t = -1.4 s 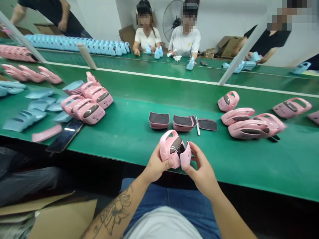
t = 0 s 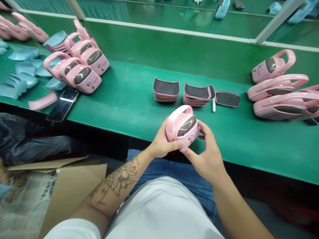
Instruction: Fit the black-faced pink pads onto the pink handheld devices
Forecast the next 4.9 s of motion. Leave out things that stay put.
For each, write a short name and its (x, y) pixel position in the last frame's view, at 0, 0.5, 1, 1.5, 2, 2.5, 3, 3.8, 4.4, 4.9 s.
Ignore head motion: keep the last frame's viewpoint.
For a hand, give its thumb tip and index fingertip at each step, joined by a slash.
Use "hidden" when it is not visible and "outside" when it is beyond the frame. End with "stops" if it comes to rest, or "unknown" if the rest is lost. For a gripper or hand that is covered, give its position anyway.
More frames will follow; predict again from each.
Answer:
pink handheld device with handle: (181, 125) (180, 124) (180, 125) (179, 123) (184, 127) (182, 127) (174, 125) (168, 125) (167, 125) (165, 134)
black-faced pink pad: (188, 135) (189, 135) (189, 136) (187, 134) (184, 132) (187, 132) (178, 126) (175, 126) (174, 128) (166, 145)
left hand: (186, 145)/(182, 114) (186, 144)/(183, 114) (186, 146)/(181, 116) (183, 139)/(178, 114) (180, 122)/(182, 117) (183, 121)/(181, 119) (172, 114)/(183, 114) (163, 115)/(175, 116) (162, 120)/(174, 118) (145, 114)/(163, 119)
right hand: (179, 147)/(196, 122) (180, 146)/(197, 122) (181, 146)/(198, 123) (179, 144)/(195, 119) (184, 144)/(188, 119) (183, 143)/(186, 122) (189, 135)/(188, 118) (185, 126)/(170, 135) (183, 132)/(173, 131) (167, 154)/(180, 129)

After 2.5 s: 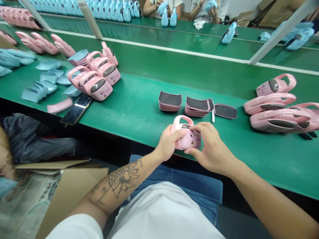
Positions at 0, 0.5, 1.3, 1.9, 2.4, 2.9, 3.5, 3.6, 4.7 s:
pink handheld device with handle: (185, 133) (180, 130) (177, 130) (176, 130) (170, 139) (172, 143) (188, 142) (190, 142) (190, 149)
black-faced pink pad: (189, 139) (181, 133) (178, 133) (177, 135) (169, 150) (170, 154) (187, 152) (190, 152) (196, 159)
left hand: (186, 129)/(184, 127) (176, 122)/(186, 122) (168, 123)/(178, 124) (167, 127)/(177, 125) (152, 120)/(168, 126) (149, 126)/(168, 129) (176, 142)/(176, 122) (181, 150)/(180, 125) (194, 165)/(190, 139)
right hand: (185, 148)/(188, 130) (191, 142)/(190, 126) (187, 133)/(173, 140) (185, 139)/(176, 138) (170, 158)/(182, 136) (174, 162)/(181, 137) (186, 155)/(198, 133) (189, 155)/(199, 133) (192, 156)/(198, 137)

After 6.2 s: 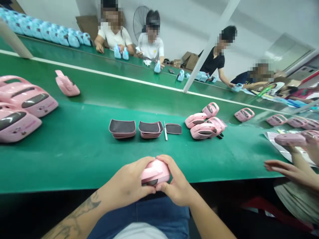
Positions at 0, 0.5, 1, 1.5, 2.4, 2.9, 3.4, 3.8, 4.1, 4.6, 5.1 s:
pink handheld device with handle: (155, 173) (167, 179) (137, 201) (127, 205) (127, 183) (99, 123) (145, 95) (141, 96) stops
black-faced pink pad: (159, 183) (167, 190) (137, 213) (125, 217) (123, 194) (99, 136) (143, 99) (139, 99) stops
left hand: (152, 186)/(156, 160) (161, 190)/(163, 159) (147, 190)/(146, 159) (128, 171)/(139, 165) (100, 112)/(104, 114) (105, 112)/(108, 116) (114, 114)/(121, 119) (113, 110)/(121, 118) (107, 110)/(117, 116) (113, 116)/(118, 119) (114, 120)/(114, 122)
right hand: (155, 188)/(158, 158) (169, 183)/(173, 160) (149, 182)/(158, 161) (140, 184)/(149, 165) (138, 191)/(146, 165) (141, 136)/(155, 122) (155, 98)/(159, 98) (158, 96)/(161, 94) (130, 129)/(127, 129) (113, 157)/(111, 161) (114, 156)/(111, 160)

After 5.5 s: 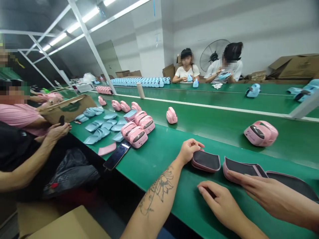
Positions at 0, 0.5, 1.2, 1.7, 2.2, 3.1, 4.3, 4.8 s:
black-faced pink pad: (206, 159) (206, 159) (206, 159) (206, 159) (206, 159) (204, 152) (223, 166) (207, 178)
left hand: (201, 148)/(196, 148) (199, 150)/(193, 149) (197, 142)/(196, 143) (237, 203)/(237, 201) (195, 140)/(194, 143) (194, 141)/(194, 142) (200, 151)/(205, 153) (183, 128)/(180, 126)
right hand: (200, 187)/(197, 192) (199, 187)/(196, 192) (201, 187)/(197, 185) (201, 176)/(201, 169) (191, 196)/(189, 192) (198, 185)/(193, 184) (252, 167)/(214, 155) (225, 169)/(195, 168)

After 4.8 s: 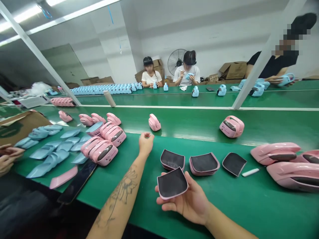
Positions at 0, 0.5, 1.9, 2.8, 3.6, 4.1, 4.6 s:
black-faced pink pad: (172, 184) (175, 188) (168, 192) (167, 196) (166, 201) (166, 197) (170, 198)
pink handheld device with handle: (155, 123) (156, 121) (150, 208) (149, 211) (151, 222) (151, 219) (153, 223)
left hand: (152, 136)/(150, 134) (160, 124)/(152, 119) (163, 214)/(154, 174) (168, 215)/(156, 175) (162, 199)/(166, 181) (163, 187)/(167, 181) (167, 197)/(168, 183)
right hand: (185, 171)/(162, 177) (187, 179)/(166, 175) (161, 213)/(166, 175) (164, 212)/(166, 178) (168, 215)/(165, 191) (168, 215)/(167, 188) (169, 217)/(167, 188)

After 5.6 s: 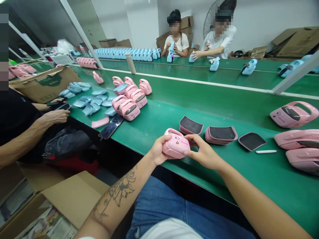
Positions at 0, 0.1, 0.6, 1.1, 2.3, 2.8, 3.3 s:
black-faced pink pad: (177, 145) (178, 145) (174, 140) (176, 141) (173, 153) (174, 153) (174, 148)
left hand: (173, 136)/(180, 136) (173, 136)/(180, 135) (166, 132)/(176, 131) (166, 135)/(175, 132) (156, 133)/(170, 135) (155, 134)/(167, 137) (165, 134)/(174, 135)
right hand: (183, 151)/(183, 139) (182, 152)/(183, 140) (188, 139)/(182, 146) (186, 140)/(174, 145) (179, 154)/(182, 136) (176, 155)/(179, 138) (179, 158)/(186, 134)

